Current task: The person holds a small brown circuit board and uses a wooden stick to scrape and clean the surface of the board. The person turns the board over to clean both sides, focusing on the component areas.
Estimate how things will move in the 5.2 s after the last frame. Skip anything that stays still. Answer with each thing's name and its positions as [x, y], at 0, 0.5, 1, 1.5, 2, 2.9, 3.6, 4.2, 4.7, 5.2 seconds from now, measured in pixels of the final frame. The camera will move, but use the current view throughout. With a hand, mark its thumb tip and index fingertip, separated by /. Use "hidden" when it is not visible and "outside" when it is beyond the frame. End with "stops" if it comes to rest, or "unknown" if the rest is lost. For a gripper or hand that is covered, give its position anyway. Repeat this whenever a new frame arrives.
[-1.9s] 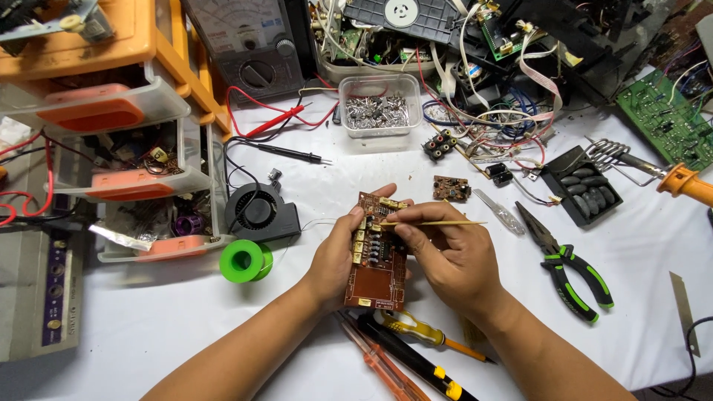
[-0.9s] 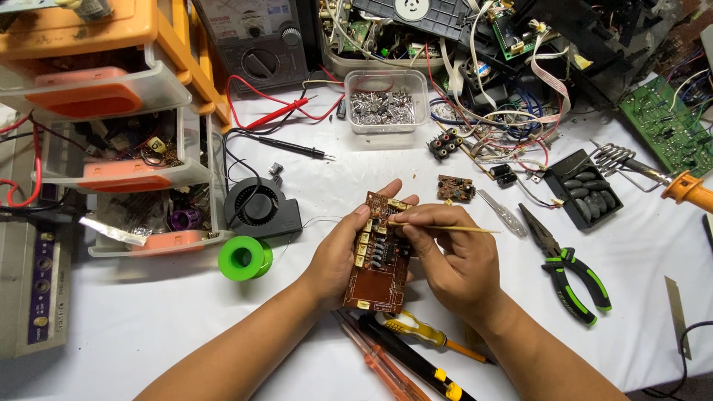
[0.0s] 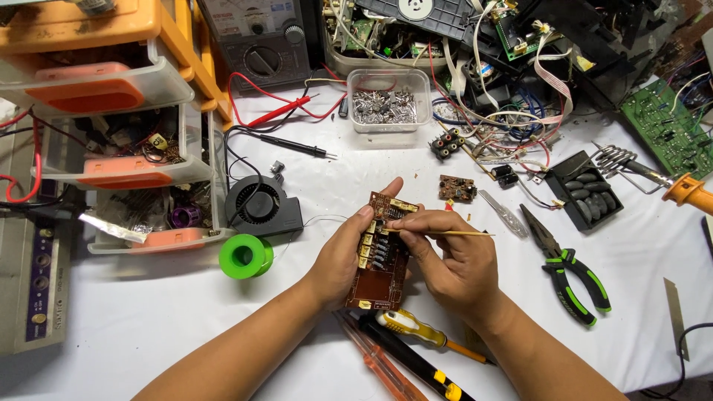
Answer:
small brown circuit board with green underside: [381, 252] [382, 251] [382, 252] [382, 250] [378, 248] [385, 228] [381, 207] [392, 211] stops
thin wooden stick: [439, 232] [437, 233] [436, 234] [449, 231] [404, 258] [430, 239] [436, 221] [442, 221] [440, 225] [436, 228]
left hand: [371, 214]/[398, 185] [371, 213]/[398, 182] [370, 212]/[398, 182] [369, 211]/[399, 180] [361, 210]/[392, 178] [403, 240]/[380, 175] [416, 247]/[387, 183] [391, 221]/[387, 181] [391, 220]/[382, 184] [393, 222]/[383, 185]
right hand: [404, 231]/[405, 225] [400, 232]/[403, 227] [399, 232]/[399, 228] [409, 230]/[414, 223] [411, 246]/[386, 233] [418, 240]/[401, 217] [404, 239]/[393, 214] [415, 229]/[400, 219] [417, 231]/[401, 222] [416, 235]/[400, 226]

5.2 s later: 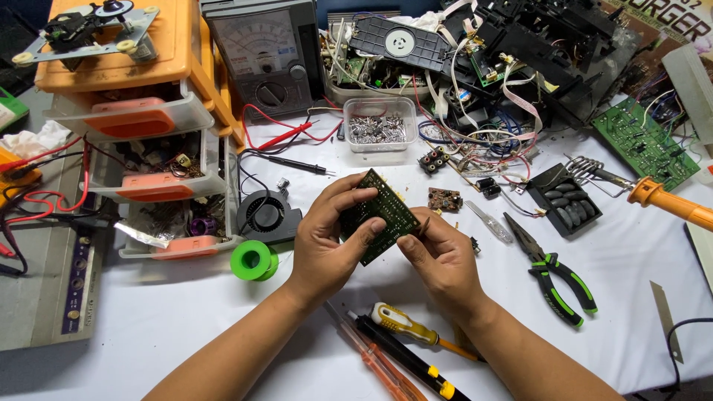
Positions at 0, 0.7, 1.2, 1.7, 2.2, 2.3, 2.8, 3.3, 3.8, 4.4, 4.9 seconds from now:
small brown circuit board with green underside: [378, 216] [378, 218] [377, 218] [377, 219] [376, 220] [377, 220] [376, 220] [376, 219] [384, 208] [378, 208] [365, 207]
thin wooden stick: [420, 228] hidden hidden hidden hidden hidden hidden hidden [428, 212] [469, 174] [444, 278]
left hand: [381, 222]/[371, 191] [380, 224]/[373, 193] [377, 224]/[373, 193] [379, 227]/[370, 197] [378, 225]/[372, 196] [377, 225]/[371, 195] [374, 224]/[370, 196] [376, 230]/[372, 197] [405, 243]/[379, 175] [381, 240]/[375, 159] [354, 241]/[379, 167]
right hand: [402, 234]/[389, 228] [401, 237]/[390, 230] [402, 238]/[391, 229] [400, 239]/[389, 230] [400, 241]/[389, 231] [399, 242]/[389, 231] [398, 244]/[387, 231] [400, 241]/[389, 229] [415, 224]/[401, 216] [472, 187]/[466, 180] [450, 285]/[448, 278]

